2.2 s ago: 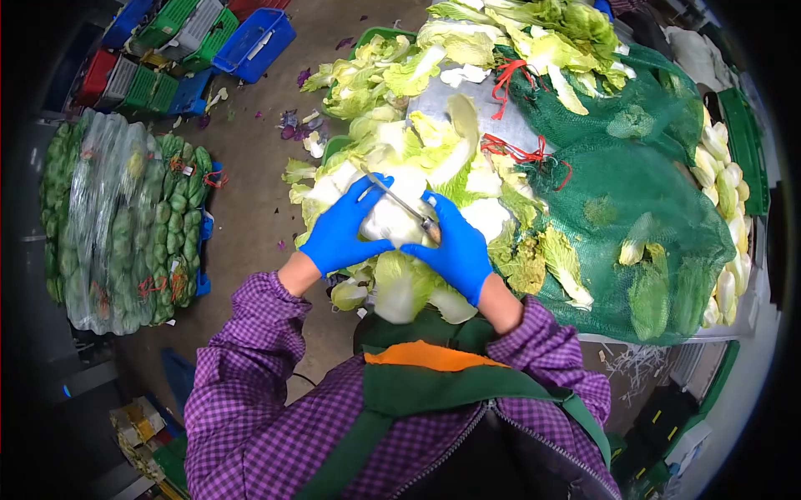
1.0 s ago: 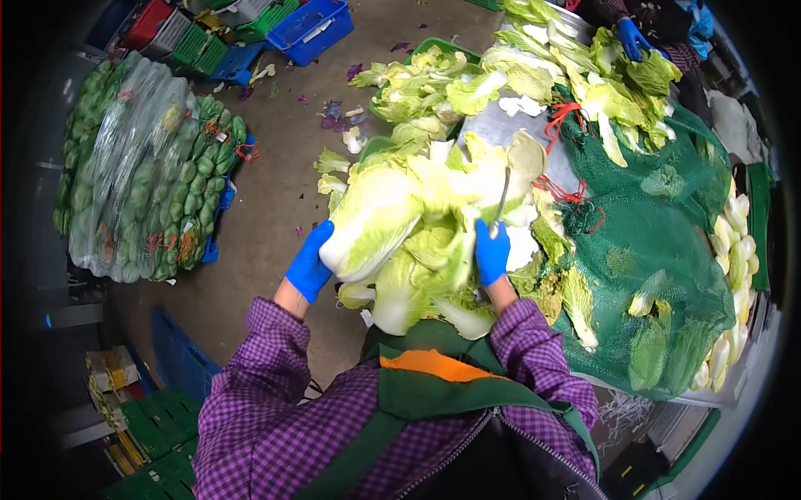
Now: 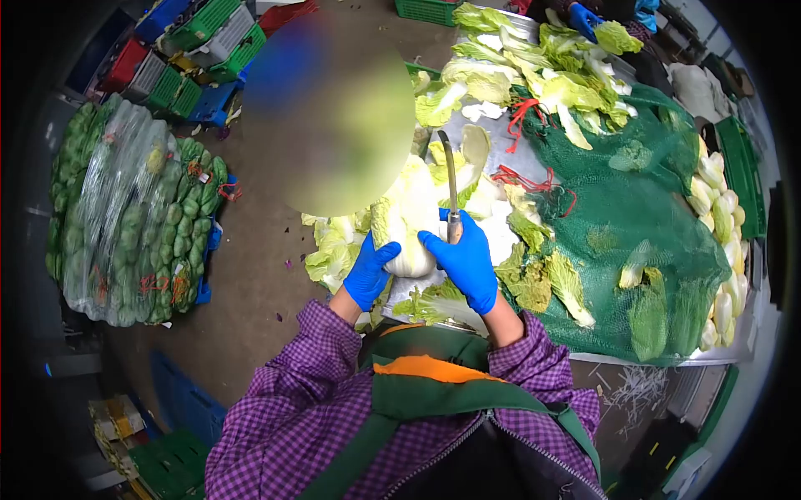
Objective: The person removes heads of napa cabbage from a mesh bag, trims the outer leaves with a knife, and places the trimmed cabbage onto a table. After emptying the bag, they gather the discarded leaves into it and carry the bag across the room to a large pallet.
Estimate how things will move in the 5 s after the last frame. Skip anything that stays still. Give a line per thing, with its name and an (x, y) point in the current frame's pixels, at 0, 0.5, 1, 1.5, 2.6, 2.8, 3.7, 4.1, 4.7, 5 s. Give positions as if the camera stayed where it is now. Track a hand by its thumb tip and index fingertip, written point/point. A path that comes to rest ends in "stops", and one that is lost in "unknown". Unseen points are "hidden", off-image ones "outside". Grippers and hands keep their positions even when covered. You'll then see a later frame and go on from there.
curved knife with wooden handle: (452, 194) (497, 215) (566, 255) (674, 295) (702, 354) (700, 352) (723, 297) (576, 211) (714, 254) (501, 274)
napa cabbage head: (407, 219) (403, 196) (466, 216) (589, 216) (707, 251) stops
napa cabbage head: (690, 312) (690, 312) (690, 312) (690, 312) (687, 330) (683, 331) (558, 295) (560, 304) (457, 249) (461, 241)
green mesh bag: (626, 256) (626, 256) (626, 256) (626, 256) (637, 276) (636, 279) (591, 275) (612, 269) (608, 262) (606, 265)
left hand: (396, 244)/(395, 216) (349, 211)/(409, 196) (505, 256)/(490, 220) (652, 250)/(648, 245) (685, 322)/(705, 334) (685, 320)/(703, 328) (539, 313)/(571, 272) (543, 313)/(592, 284) (444, 282)/(449, 221) (459, 274)/(454, 208)
right hand: (426, 233)/(440, 218) (470, 246)/(487, 232) (554, 258)/(555, 247) (673, 300)/(664, 293) (701, 345)/(699, 346) (695, 348)/(694, 350) (713, 299)/(712, 302) (578, 237)/(580, 222) (706, 248)/(715, 244) (494, 283)/(498, 273)

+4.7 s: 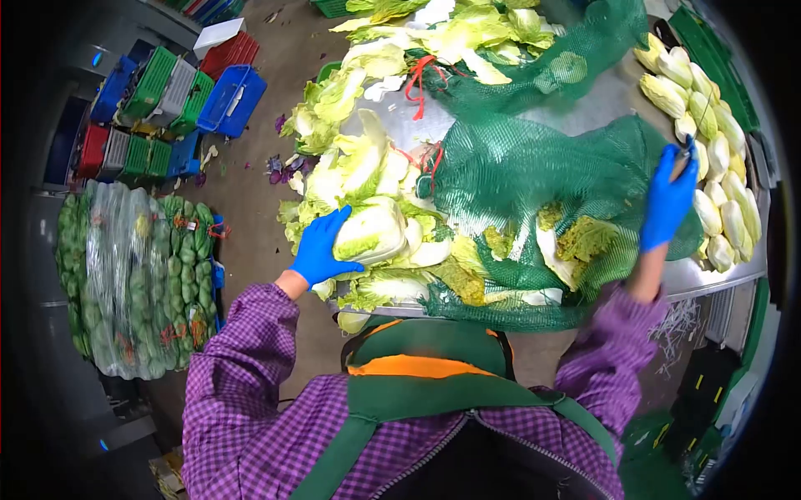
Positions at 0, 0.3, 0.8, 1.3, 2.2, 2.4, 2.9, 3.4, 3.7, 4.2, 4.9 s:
curved knife with wooden handle: (685, 152) (416, 246) (401, 224) (407, 221) (357, 200) (389, 155) (359, 160) (415, 189) (360, 223) (375, 198) (318, 204)
napa cabbage head: (369, 232) (373, 224) (375, 222) (379, 219) (337, 214) (328, 215) (337, 224) (316, 236) (328, 244) (337, 225) (294, 229)
left hand: (362, 268)/(349, 210) (375, 257)/(355, 195) (377, 253)/(355, 195) (378, 252)/(357, 196) (329, 218)/(319, 193) (317, 221)/(313, 194) (330, 239)/(315, 205) (305, 255)/(288, 235) (321, 271)/(315, 250) (329, 251)/(324, 233) (278, 260)/(300, 241)
right hand: (669, 147)/(683, 140) (409, 257)/(415, 246) (406, 250)/(415, 243) (412, 246)/(417, 241) (339, 213)/(365, 191) (372, 199)/(392, 186) (350, 180)/(364, 169) (387, 205)/(409, 199) (346, 255)/(358, 257) (364, 232)/(375, 225) (311, 242)/(328, 221)

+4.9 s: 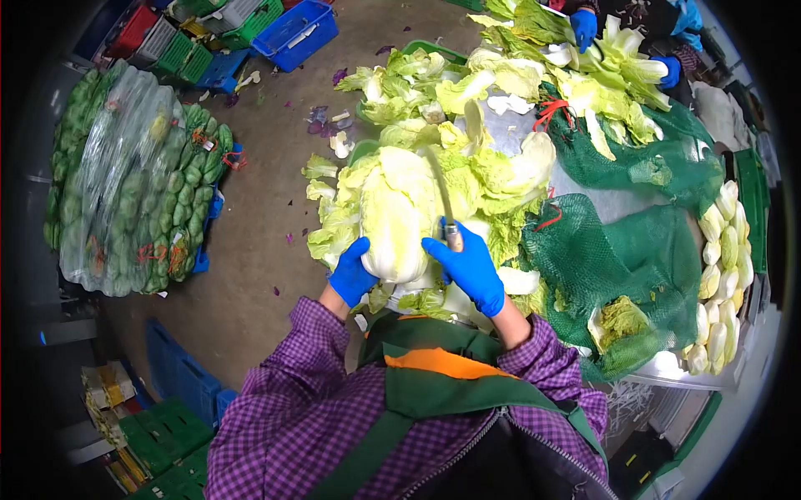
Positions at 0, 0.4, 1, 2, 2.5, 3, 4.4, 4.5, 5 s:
curved knife with wooden handle: (446, 203) (457, 208) (486, 231) (480, 280) (484, 216) (524, 209) (569, 239) (576, 237) (661, 276)
napa cabbage head: (398, 215) (412, 222) (401, 227) (416, 225) (420, 248) (408, 218) (397, 237) (406, 229) (504, 255)
pile of loose cabbage leaves: (432, 212) (432, 212) (432, 212) (432, 212) (432, 212) (432, 212) (496, 212) (498, 216) (483, 189)
left hand: (367, 243)/(387, 226) (410, 254)/(402, 215) (392, 261)/(412, 236) (387, 249)/(413, 238) (422, 293)/(415, 230) (381, 237)/(404, 234) (466, 335)/(467, 271) (481, 334)/(469, 268) (575, 319)/(571, 276)
right hand: (427, 242)/(443, 223) (443, 250)/(451, 226) (466, 246)/(471, 243) (473, 254)/(473, 257) (465, 228)/(478, 214) (492, 234)/(515, 214) (553, 245)/(559, 238) (563, 250)/(573, 238) (642, 279)/(645, 258)

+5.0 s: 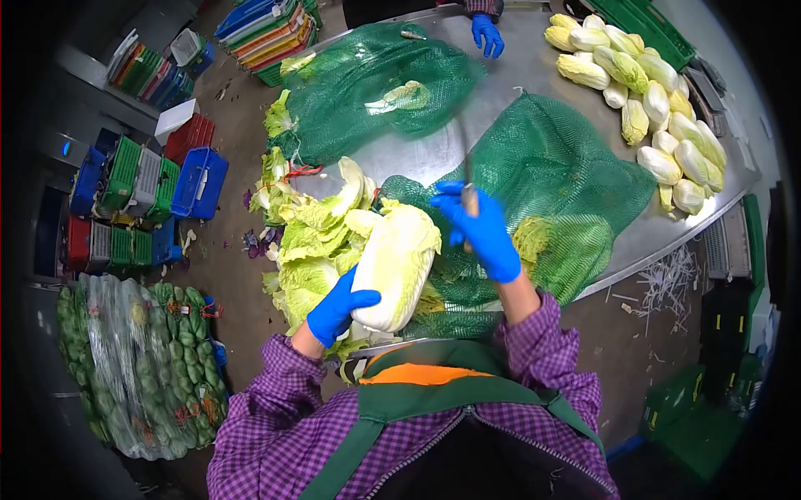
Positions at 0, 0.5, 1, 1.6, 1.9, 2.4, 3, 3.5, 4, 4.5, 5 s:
curved knife with wooden handle: (469, 187) (477, 192) (534, 190) (630, 226) (625, 221) (614, 182) (663, 147) (432, 177) (339, 221) (369, 214) (336, 283)
napa cabbage head: (396, 266) (378, 217) (424, 122) (611, 131) stops
napa cabbage head: (563, 252) (563, 252) (563, 252) (563, 252) (562, 251) (501, 261) (337, 317) (269, 299) (302, 272) (306, 287) (308, 289)
green mesh bag: (538, 206) (538, 206) (538, 206) (513, 207) (508, 200) (477, 217) (514, 208) (466, 223) (483, 206) stops
left hand: (379, 298)/(385, 260) (359, 231)/(388, 220) (469, 115)/(459, 114) (518, 239)/(512, 228) (552, 237)/(548, 217) (472, 263)/(481, 231) (300, 327)/(303, 312) (235, 300)/(233, 279) (312, 286)/(306, 256) (313, 310)/(291, 281) (315, 307)/(291, 275)
right hand: (436, 212)/(435, 189) (461, 214)/(453, 199) (514, 225)/(515, 213) (613, 234)/(613, 240) (609, 231)/(609, 244) (593, 195)/(581, 193) (650, 142)/(656, 148) (382, 191)/(400, 147) (325, 246)/(341, 234) (361, 236)/(373, 226) (346, 304)/(351, 295)

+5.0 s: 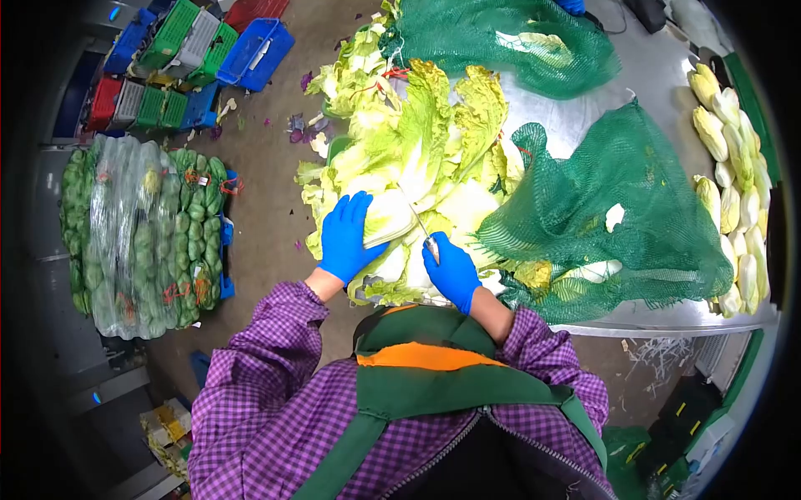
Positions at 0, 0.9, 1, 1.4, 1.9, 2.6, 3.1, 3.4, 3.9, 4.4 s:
curved knife with wooden handle: (419, 222) (423, 208) (441, 230) (375, 184) (400, 188) (460, 169) (431, 185) (454, 178) (436, 186) (396, 160)
napa cabbage head: (380, 216) (355, 213) (349, 216) (343, 210) (344, 193) (305, 196) (356, 187) (328, 180) (324, 181) (351, 169)
left hand: (384, 242)/(370, 197) (352, 238)/(328, 196) (342, 245)/(316, 199) (346, 245)/(337, 218) (300, 234)/(334, 199) (292, 226)/(332, 195) (359, 226)/(351, 193) (326, 211)/(338, 188) (307, 212)/(335, 180) (327, 195)/(359, 172)
right hand: (424, 252)/(431, 241) (430, 228)/(433, 231) (426, 210)/(416, 224) (369, 236)/(383, 210) (387, 224)/(401, 205) (435, 200)/(447, 191) (398, 216)/(411, 224) (422, 205)/(450, 184) (404, 207)/(410, 213) (375, 213)/(398, 181)

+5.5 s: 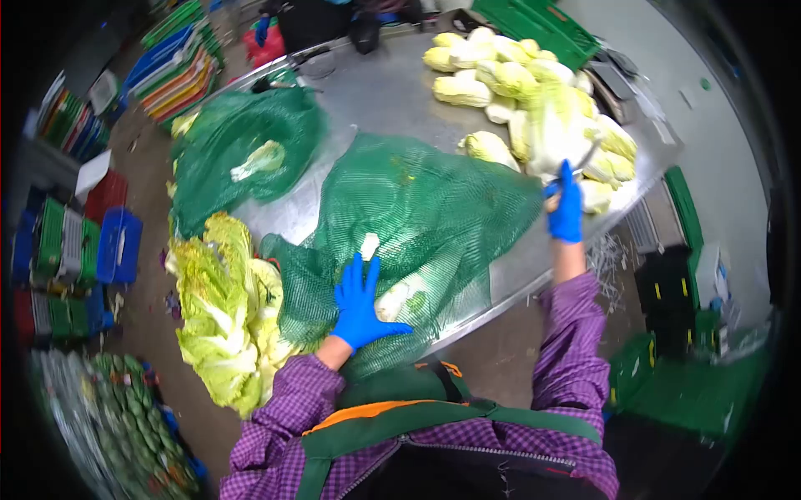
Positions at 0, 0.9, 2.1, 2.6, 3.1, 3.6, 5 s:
curved knife with wooden handle: (578, 169) hidden (65, 403) (244, 304) (290, 342) (290, 342) hidden
green mesh bag: (407, 237) (264, 316) (105, 402) (185, 454) (175, 439) (211, 380) (215, 352)
pile of loose cabbage leaves: (232, 312) (238, 322) (262, 338) (262, 338) (262, 338) (264, 332) (285, 343)
left hand: (405, 326)/(371, 260) (275, 357)/(224, 341) (108, 400)/(106, 392) (177, 467)/(181, 465) (167, 451)/(170, 454) (236, 379)/(231, 374) (246, 343)/(243, 343)
right hand: (560, 167)/(557, 170) (253, 290)/(250, 286) (76, 401)/(72, 384) (223, 347)/(227, 331) (226, 388)/(237, 369) (235, 342)/(223, 315) (263, 324)/(264, 310)

